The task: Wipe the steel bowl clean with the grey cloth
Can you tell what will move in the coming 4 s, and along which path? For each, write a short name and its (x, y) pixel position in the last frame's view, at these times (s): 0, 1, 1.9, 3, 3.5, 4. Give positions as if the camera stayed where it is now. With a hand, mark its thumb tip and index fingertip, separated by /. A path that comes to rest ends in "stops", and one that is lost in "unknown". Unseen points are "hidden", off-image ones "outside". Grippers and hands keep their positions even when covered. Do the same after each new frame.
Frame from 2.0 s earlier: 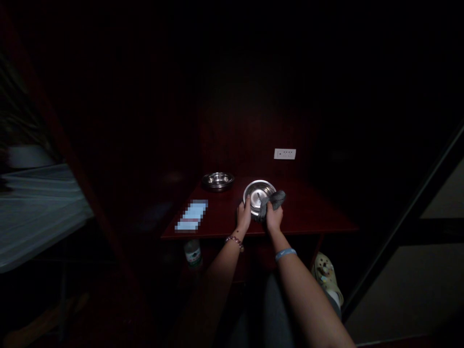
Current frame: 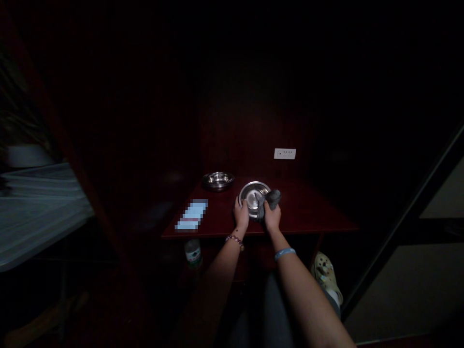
left hand: (245, 200)/(245, 196) (256, 202)/(253, 196) (252, 200)/(250, 195) (253, 202)/(252, 199) (253, 202)/(253, 199) (249, 197)/(253, 198)

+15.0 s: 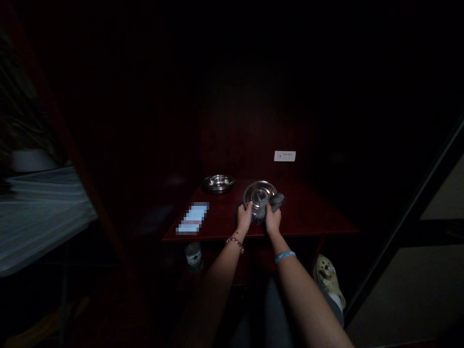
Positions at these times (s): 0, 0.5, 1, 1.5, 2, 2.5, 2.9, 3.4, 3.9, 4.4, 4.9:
left hand: (253, 202)/(254, 205) (252, 202)/(254, 204) (257, 203)/(256, 202) (261, 206)/(258, 199) (262, 207)/(257, 200) (260, 205)/(256, 197) (258, 203)/(256, 200) (260, 204)/(255, 198) (260, 205)/(249, 194) (259, 205)/(252, 194) (254, 203)/(252, 197)

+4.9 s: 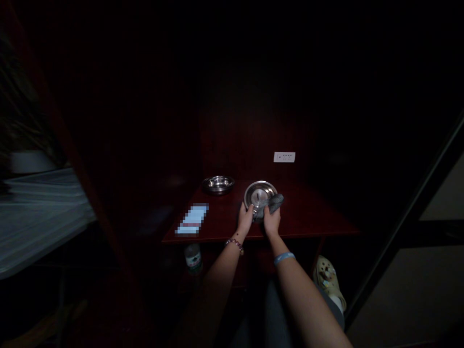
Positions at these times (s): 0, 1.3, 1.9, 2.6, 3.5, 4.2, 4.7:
left hand: (254, 204)/(252, 198) (258, 206)/(253, 198) (251, 202)/(251, 199) (245, 199)/(250, 199) (260, 205)/(253, 198) (256, 206)/(254, 200) (250, 205)/(251, 202)

